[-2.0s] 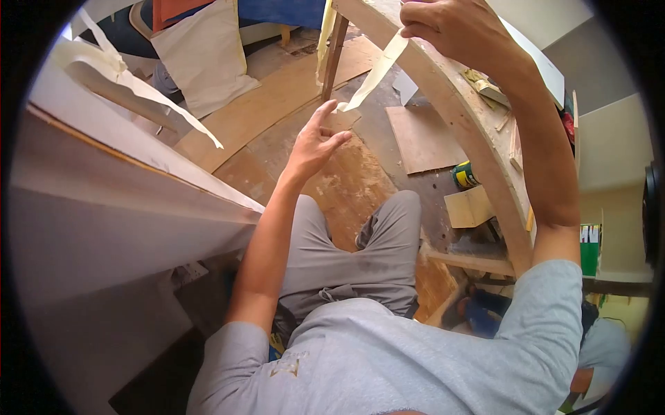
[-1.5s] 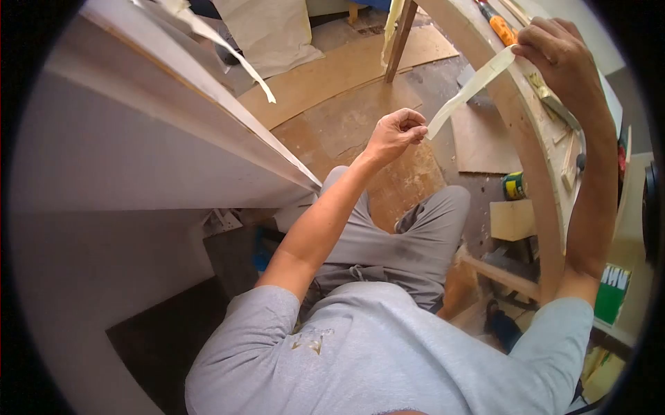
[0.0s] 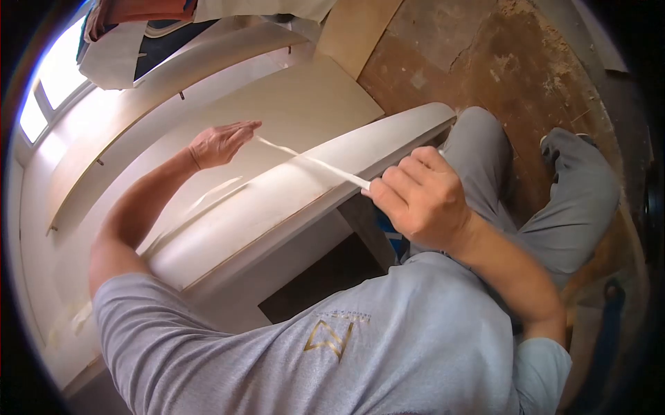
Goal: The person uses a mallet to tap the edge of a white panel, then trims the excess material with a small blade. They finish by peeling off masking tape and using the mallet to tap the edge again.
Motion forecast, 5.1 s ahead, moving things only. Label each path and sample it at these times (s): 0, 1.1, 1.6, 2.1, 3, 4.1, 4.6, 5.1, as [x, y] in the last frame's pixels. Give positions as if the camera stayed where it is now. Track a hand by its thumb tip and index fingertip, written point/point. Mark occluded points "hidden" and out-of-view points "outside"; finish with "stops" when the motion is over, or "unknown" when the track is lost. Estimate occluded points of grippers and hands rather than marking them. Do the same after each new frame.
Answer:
strip of masking tape: [314, 162] [324, 196] [341, 212] [341, 214] [342, 217] [340, 225] [339, 232] [344, 236]
left hand: [245, 137]/[250, 128] [242, 188]/[248, 180] [301, 72]/[316, 59] unknown
right hand: [388, 192]/[391, 187] [395, 243]/[404, 245] [411, 273]/[418, 271] unknown

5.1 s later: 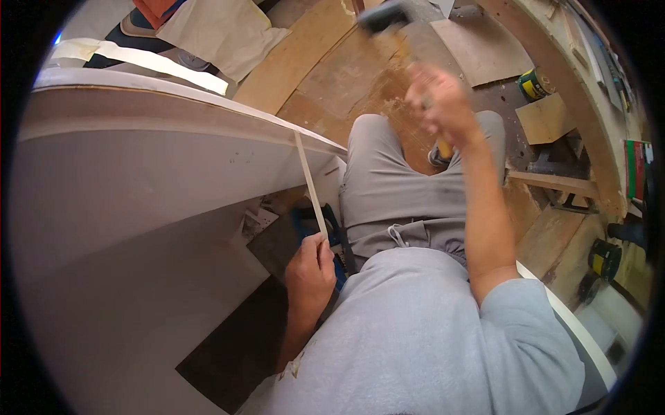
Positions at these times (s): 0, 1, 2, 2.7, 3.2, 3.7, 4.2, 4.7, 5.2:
strip of masking tape: [311, 185] [310, 181] [276, 184] [288, 162] stops
black rubber mallet with wooden handle: [405, 57] [372, 107] [332, 140] [384, 107] [369, 116] [364, 121] [355, 111] [324, 132] [331, 131]
left hand: [326, 241]/[323, 236] [319, 245]/[316, 237] [260, 232]/[258, 223] [234, 195]/[232, 182] [237, 189]/[230, 178] [243, 174]/[228, 168] [238, 163]/[225, 164] [242, 161]/[228, 164] [268, 212]/[265, 213]
right hand: [421, 61]/[410, 63] [357, 133]/[354, 120] [340, 152]/[334, 134] [388, 122]/[386, 106] [373, 136]/[367, 121] [367, 137]/[361, 123] [360, 124]/[356, 108] [341, 140]/[337, 120] [341, 142]/[335, 122]

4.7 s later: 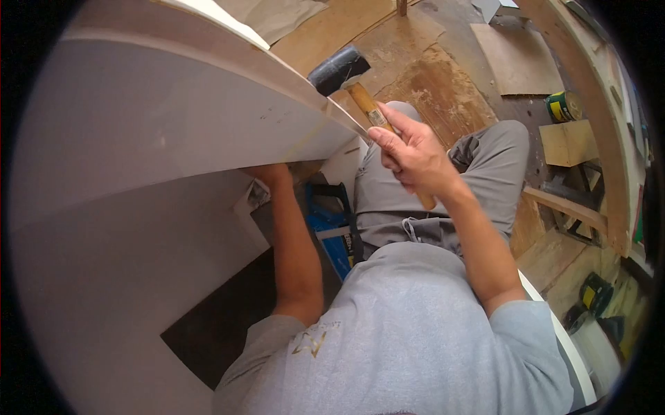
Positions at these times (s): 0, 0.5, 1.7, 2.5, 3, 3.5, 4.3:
black rubber mallet with wooden handle: [368, 106] [364, 108] [388, 95] [388, 114] [427, 112] [455, 136] [476, 142]
left hand: [262, 125]/[245, 127] [282, 183]/[277, 184] [294, 73]/[307, 54] [316, 107]/[324, 76] [329, 124]/[330, 105] [329, 109]/[326, 108] [276, 81]/[271, 67]
right hand: [380, 118]/[375, 98] [380, 120]/[373, 100] [397, 116]/[378, 103] [394, 125]/[381, 123] [423, 125]/[417, 122] [449, 144]/[449, 147] [469, 141]/[468, 142]

